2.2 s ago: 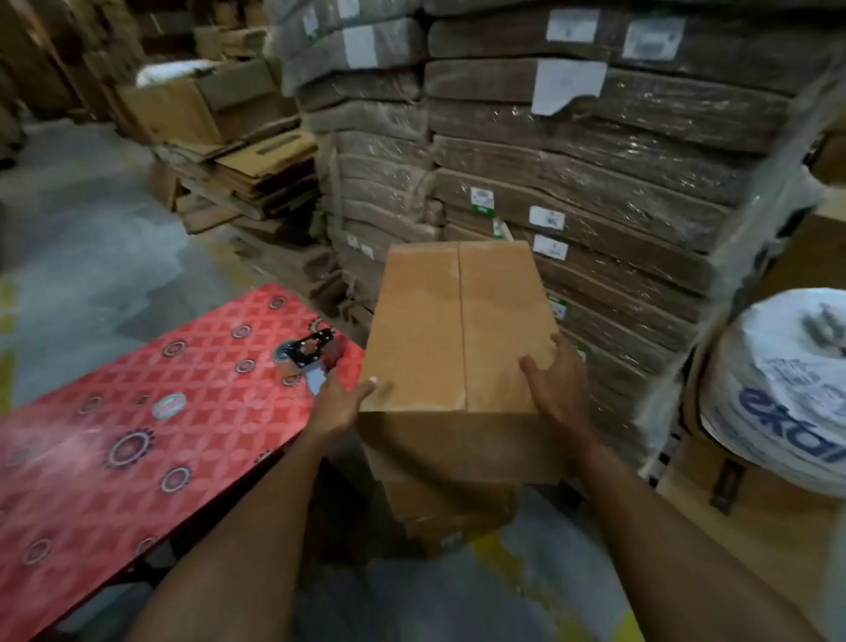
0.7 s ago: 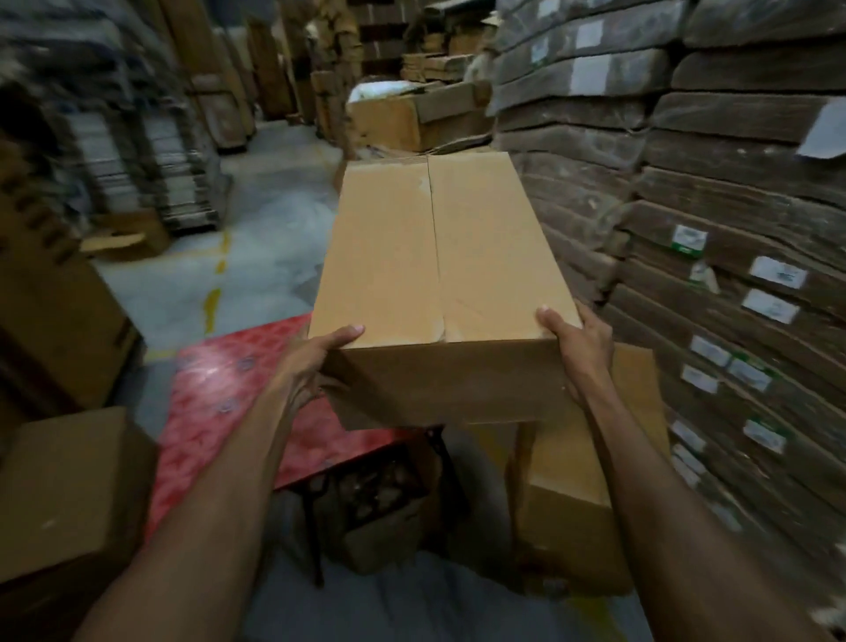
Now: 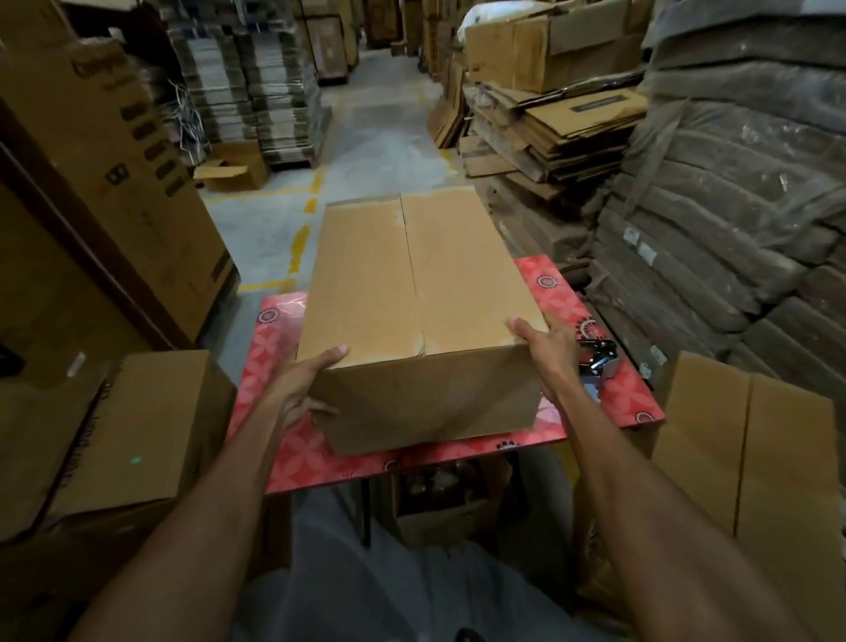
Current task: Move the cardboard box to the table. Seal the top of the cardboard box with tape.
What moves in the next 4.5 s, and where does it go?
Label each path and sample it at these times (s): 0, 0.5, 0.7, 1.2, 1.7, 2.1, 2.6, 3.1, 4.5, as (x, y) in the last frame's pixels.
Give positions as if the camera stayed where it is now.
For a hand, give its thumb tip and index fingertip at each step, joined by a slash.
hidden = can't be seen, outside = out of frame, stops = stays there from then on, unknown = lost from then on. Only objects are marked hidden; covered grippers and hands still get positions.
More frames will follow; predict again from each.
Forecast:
plain brown cardboard box: (420, 315) (422, 322) (419, 322) (426, 324) (464, 334) (463, 326) stops
handheld tape dispenser: (594, 360) (582, 354) (581, 362) (580, 357) (536, 216) (430, 242) (414, 216) (423, 211) (417, 231)
left hand: (354, 350)/(339, 350) (364, 334)/(342, 323) (361, 336)/(341, 327) (363, 339)/(334, 312) (442, 366)/(400, 338) (384, 267)/(385, 285) (381, 239)/(387, 241) (387, 232)/(386, 229) (377, 217)/(382, 218)
right hand: (507, 317)/(525, 312) (572, 371)/(569, 371) (568, 376)/(612, 367) (563, 384)/(567, 390) (536, 255)/(536, 262) (428, 275)/(435, 283) (400, 242)/(408, 245) (405, 233)/(411, 238) (414, 249)/(414, 248)

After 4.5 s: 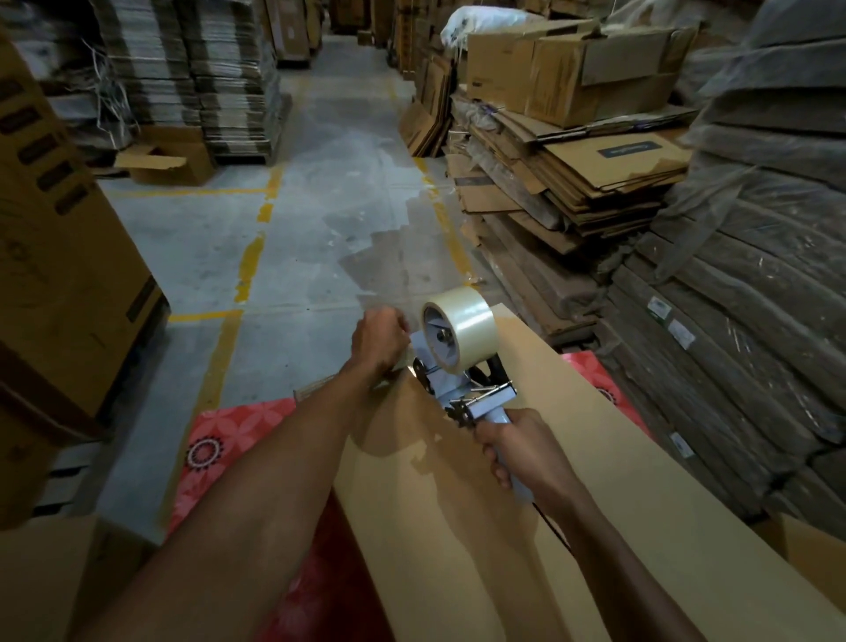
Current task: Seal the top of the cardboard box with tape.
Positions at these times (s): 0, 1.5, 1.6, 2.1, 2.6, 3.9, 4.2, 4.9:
handheld tape dispenser: (463, 371) (535, 463) (547, 475) (514, 443) (600, 515) hidden hidden (704, 627)
left hand: (394, 337)/(401, 334) (451, 339)/(421, 305) (458, 341)/(419, 311) (452, 411)/(440, 343) (469, 369)/(432, 334) (513, 427)/(464, 388) (509, 496)/(485, 417) (525, 442)/(473, 403)
right hand: (479, 438)/(481, 443) (564, 548)/(575, 571) (582, 581)/(591, 598) (554, 518)/(563, 536) (644, 641)/outside unknown

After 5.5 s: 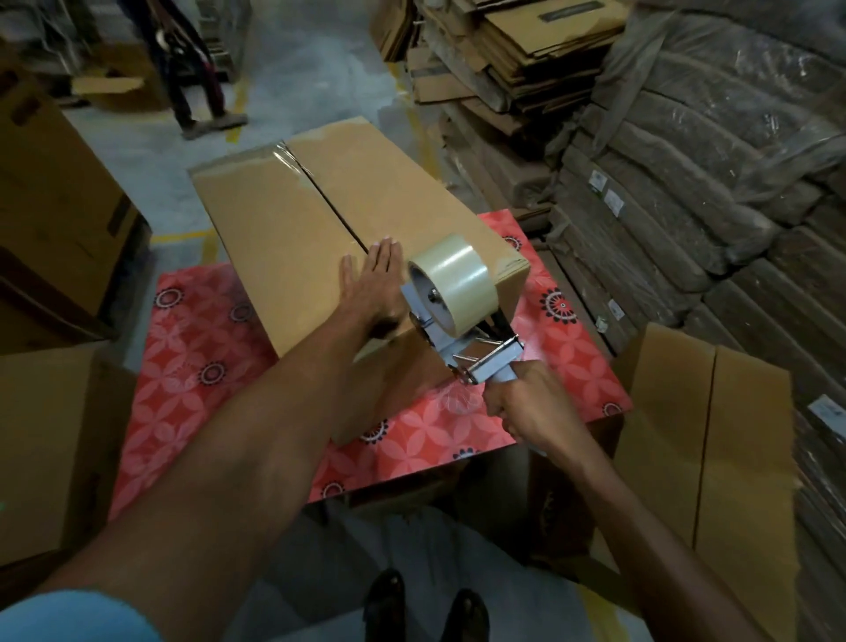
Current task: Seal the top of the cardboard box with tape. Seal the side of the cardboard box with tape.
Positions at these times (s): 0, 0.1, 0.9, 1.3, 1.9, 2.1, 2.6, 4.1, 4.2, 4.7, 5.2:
handheld tape dispenser: (463, 314) (478, 331) (483, 359) (584, 334) (554, 346) stops
left hand: (400, 298)/(396, 243) (407, 282)/(395, 242) (434, 303)/(432, 265) (438, 341)/(430, 284) (431, 348)/(420, 286) (428, 323)/(415, 279) (309, 203)/(313, 186) (308, 201)/(307, 178) (310, 203)/(307, 179) (340, 242)/(338, 214) (374, 262)/(377, 232)
right hand: (487, 412)/(485, 408) (501, 432)/(503, 427) (473, 449)/(474, 441) (559, 387)/(554, 402) (546, 387)/(562, 399) (555, 313)/(577, 308) (325, 219)/(327, 214) (327, 259)/(339, 238) (330, 266)/(343, 244) (339, 283)/(354, 259) (356, 315)/(372, 280)

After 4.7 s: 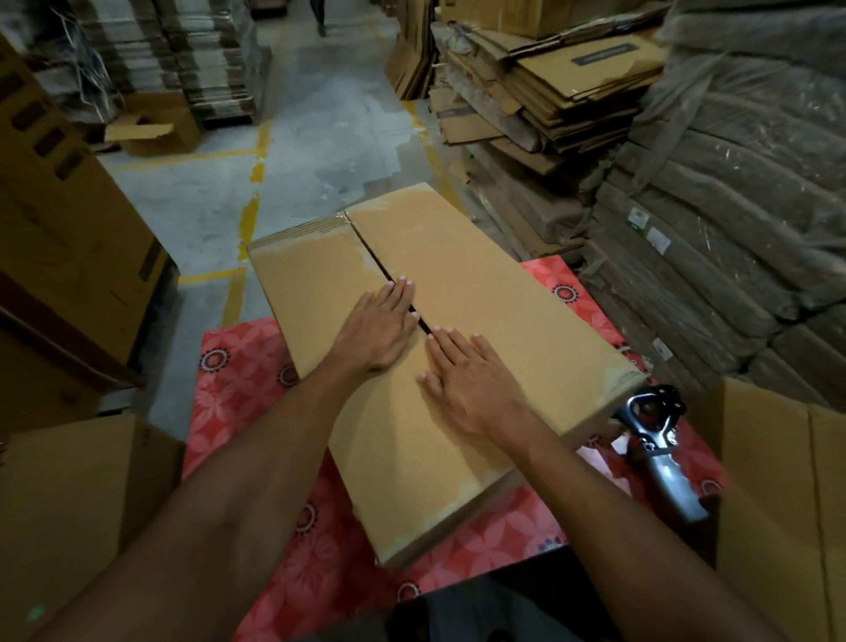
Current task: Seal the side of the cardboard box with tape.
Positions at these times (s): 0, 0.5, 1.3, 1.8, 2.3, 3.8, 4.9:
plain brown cardboard box: (430, 360) (430, 360) (418, 368) (350, 405) (350, 418) (372, 392) (372, 392)
handheld tape dispenser: (656, 432) (656, 432) (656, 432) (656, 432) (656, 432) (572, 251) (561, 232)
left hand: (414, 314)/(409, 282) (457, 339)/(455, 304) (439, 350)/(428, 314) (487, 412)/(431, 375) (564, 378)/(552, 328) (520, 286)/(529, 288) (504, 213)/(506, 211)
right hand: (427, 369)/(432, 334) (450, 407)/(459, 361) (479, 478)/(522, 419) (563, 375)/(545, 331) (616, 384)/(600, 379) (579, 340)/(569, 334) (552, 305)/(556, 299)

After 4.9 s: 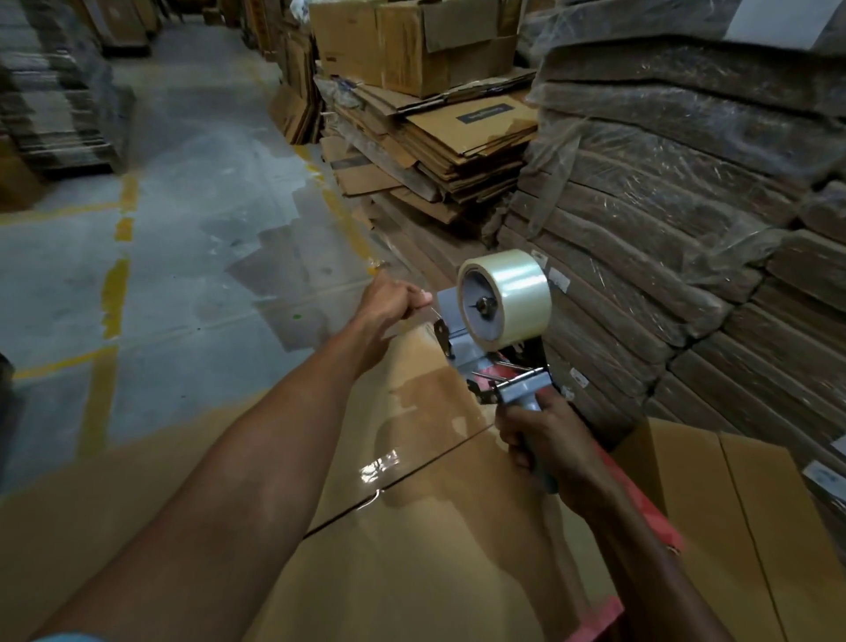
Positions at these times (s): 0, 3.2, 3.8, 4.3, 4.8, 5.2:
handheld tape dispenser: (496, 338) (656, 551) (691, 637) (649, 635) (691, 590) (588, 497)
left hand: (424, 303)/(427, 304) (546, 489)/(562, 457) (583, 479)/(548, 497) (664, 596)/(609, 542) (647, 615)/(613, 562) (668, 615)/(621, 553)
right hand: (500, 426)/(504, 421) outside outside outside outside (608, 601)/(612, 583)

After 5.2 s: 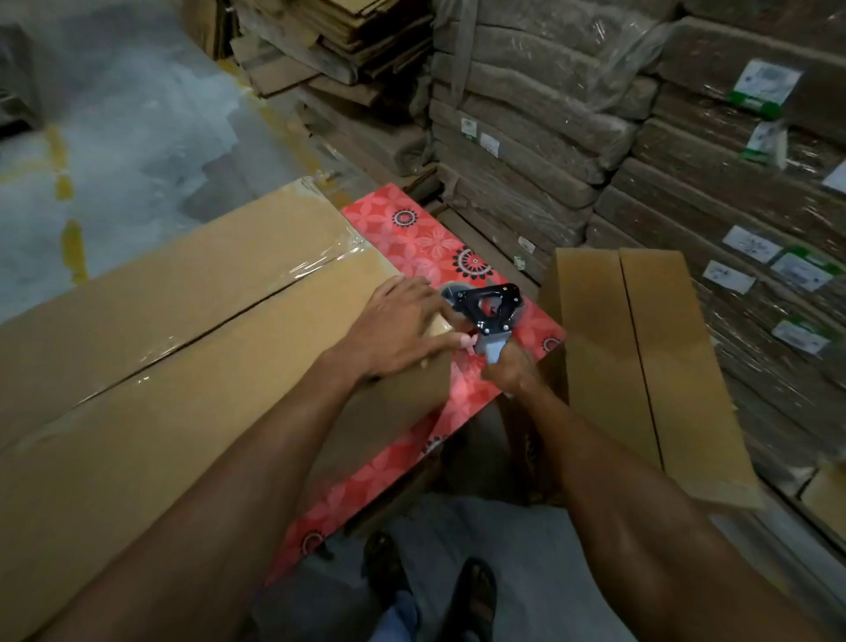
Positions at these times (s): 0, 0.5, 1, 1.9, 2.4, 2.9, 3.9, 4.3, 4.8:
plain brown cardboard box: (218, 377) (218, 377) (218, 377) (218, 377) (218, 377) (218, 377) (216, 371) (191, 352) (235, 348)
left hand: (466, 334)/(452, 312) (321, 195)/(316, 174) (311, 173)/(314, 193) (330, 226)/(331, 196) (361, 285)/(364, 248) (332, 319)/(311, 278) (3, 365)/outside (40, 451)/(15, 467) (200, 385)/(185, 344)
right hand: (484, 375)/(492, 365) (339, 209)/(331, 203) (310, 212)/(321, 188) (363, 306)/(371, 265) (376, 320)/(384, 278) (379, 395)/(442, 346) (163, 483)/(242, 368) (258, 330)/(247, 320) (203, 562)/(197, 460)

